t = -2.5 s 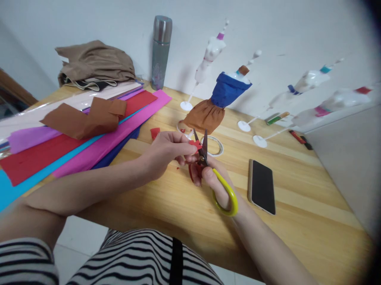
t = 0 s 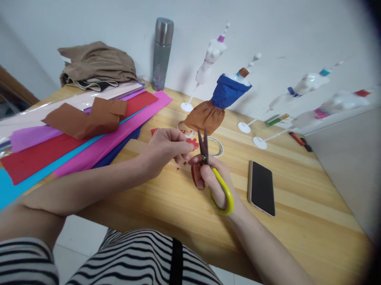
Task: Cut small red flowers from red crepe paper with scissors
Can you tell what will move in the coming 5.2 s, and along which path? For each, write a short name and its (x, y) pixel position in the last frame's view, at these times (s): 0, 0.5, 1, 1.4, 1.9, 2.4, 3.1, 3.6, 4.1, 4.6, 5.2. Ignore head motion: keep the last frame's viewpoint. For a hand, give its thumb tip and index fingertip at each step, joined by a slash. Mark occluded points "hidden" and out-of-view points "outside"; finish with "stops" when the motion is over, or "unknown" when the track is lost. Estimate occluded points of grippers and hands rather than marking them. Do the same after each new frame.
scissors with yellow and red handles: (205, 159) (233, 154) (209, 159) (201, 162) (200, 163) stops
small red crepe paper flower: (193, 143) (199, 162) (195, 144) (193, 143) (194, 145) (195, 146) (194, 147) (194, 147) (195, 146) (195, 145) (195, 143)
left hand: (196, 148)/(187, 154) (201, 167)/(192, 171) (197, 150)/(191, 155) (195, 146)/(187, 152) (199, 149)/(189, 157) (199, 149)/(190, 159) (199, 150)/(190, 161) (199, 149)/(189, 161) (200, 149)/(189, 159) (199, 151)/(187, 156) (197, 149)/(188, 151)
right hand: (200, 164)/(191, 166) (203, 158)/(212, 151) (206, 168)/(192, 163) (199, 173)/(187, 167) (200, 173)/(184, 165) (201, 173)/(186, 167) (200, 174)/(187, 171) (201, 172)/(186, 168) (200, 172)/(186, 168) (197, 173)/(186, 170) (200, 173)/(187, 172)

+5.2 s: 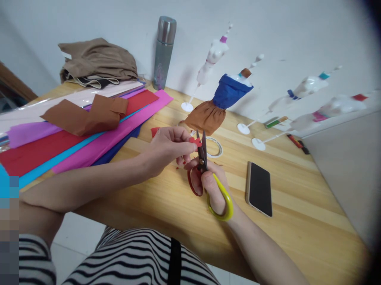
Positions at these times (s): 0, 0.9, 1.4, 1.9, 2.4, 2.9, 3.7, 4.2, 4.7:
scissors with yellow and red handles: (202, 164) (202, 165) (202, 165) (222, 156) (225, 155) (238, 150) (204, 161) (199, 162) (200, 162)
small red crepe paper flower: (196, 142) (194, 142) (193, 142) (195, 148) (197, 166) (203, 160) (194, 145) stops
left hand: (197, 148)/(189, 150) (194, 146)/(190, 149) (190, 146)/(188, 150) (195, 153)/(190, 157) (191, 172)/(189, 174) (209, 158)/(198, 165) (197, 151)/(189, 160) stops
right hand: (200, 173)/(187, 171) (200, 175)/(186, 174) (199, 175)/(189, 178) (203, 164)/(201, 156) (197, 166)/(204, 153) (208, 158)/(216, 148) (204, 172)/(186, 163) (200, 174)/(184, 167) (201, 174)/(184, 166)

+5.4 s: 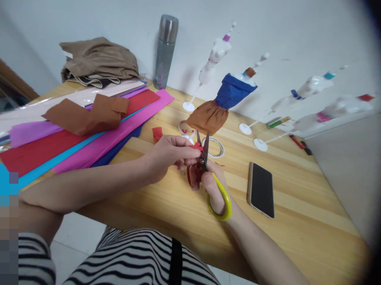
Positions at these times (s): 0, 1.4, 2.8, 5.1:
scissors with yellow and red handles: (203, 163) (202, 166) (236, 154) (201, 164)
small red crepe paper flower: (197, 147) (194, 148) (203, 162) (193, 146)
left hand: (202, 154)/(193, 162) (196, 153)/(189, 158) (206, 169)/(199, 168) (192, 149)/(187, 153)
right hand: (201, 174)/(186, 165) (199, 177)/(185, 173) (206, 161)/(214, 148) (198, 172)/(185, 169)

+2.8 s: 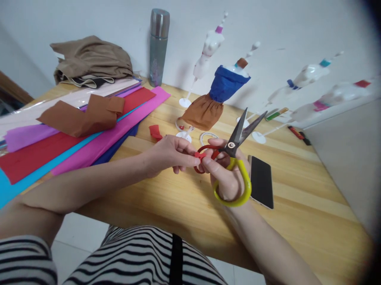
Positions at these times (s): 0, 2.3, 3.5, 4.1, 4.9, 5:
scissors with yellow and red handles: (230, 147) (197, 159) (226, 149) (226, 148) (214, 154) (212, 155)
small red crepe paper flower: (199, 157) (188, 142) (198, 153) (198, 157) (193, 152) (191, 150)
left hand: (202, 164)/(195, 163) (188, 145)/(182, 149) (200, 158)/(193, 162) (201, 169)/(199, 164) (192, 153)/(187, 155) (190, 149)/(185, 150)
right hand: (202, 156)/(209, 142) (194, 167)/(182, 165) (197, 156)/(206, 142) (197, 158)/(205, 143) (218, 164)/(194, 154) (219, 165)/(192, 157)

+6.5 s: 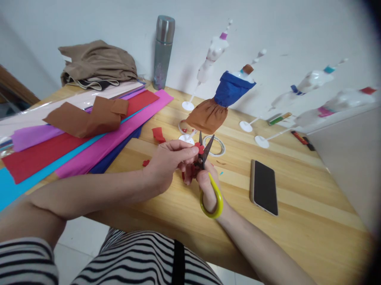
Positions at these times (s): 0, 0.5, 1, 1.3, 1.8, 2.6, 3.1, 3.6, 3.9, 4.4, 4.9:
scissors with yellow and red handles: (201, 162) (200, 163) (201, 163) (200, 163) (200, 163) (200, 163) (201, 163) (226, 154) (238, 152) stops
small red crepe paper flower: (199, 149) (199, 150) (199, 149) (199, 149) (198, 149) (198, 150) (198, 150) (199, 151) (205, 158) stops
left hand: (201, 150)/(191, 160) (199, 151)/(191, 163) (198, 151)/(192, 161) (198, 151)/(192, 162) (197, 151)/(193, 161) (198, 151)/(193, 160) (198, 151)/(194, 157) (202, 152)/(195, 157) (208, 160)/(201, 165) (210, 165)/(205, 166) (216, 168)/(206, 167)
right hand: (199, 170)/(185, 165) (199, 170)/(187, 168) (200, 171)/(188, 167) (199, 170)/(186, 168) (198, 170)/(186, 167) (197, 170)/(187, 167) (196, 169)/(188, 170) (206, 161)/(207, 155) (208, 160)/(219, 146) (205, 161)/(212, 148) (208, 158)/(213, 145)

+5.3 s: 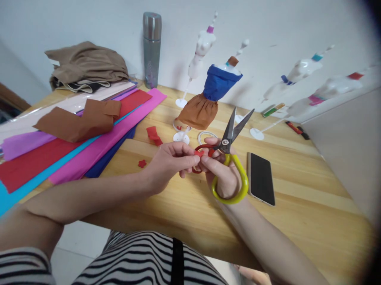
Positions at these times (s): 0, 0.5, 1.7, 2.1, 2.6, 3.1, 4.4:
scissors with yellow and red handles: (225, 145) (218, 147) (197, 158) (195, 158) (195, 159) (194, 159) (236, 153)
small red crepe paper flower: (198, 154) (194, 149) (192, 145) (191, 146) (191, 146) (190, 147) (200, 156)
left hand: (203, 159)/(195, 162) (198, 153)/(190, 158) (192, 151)/(181, 156) (191, 154)/(183, 156) (190, 153)/(184, 155) (191, 153)/(185, 154) (197, 157)/(190, 164)
right hand: (201, 156)/(205, 143) (206, 154)/(200, 145) (197, 173)/(181, 161) (194, 174)/(181, 163) (193, 175)/(184, 166) (192, 173)/(190, 173) (200, 160)/(214, 144)

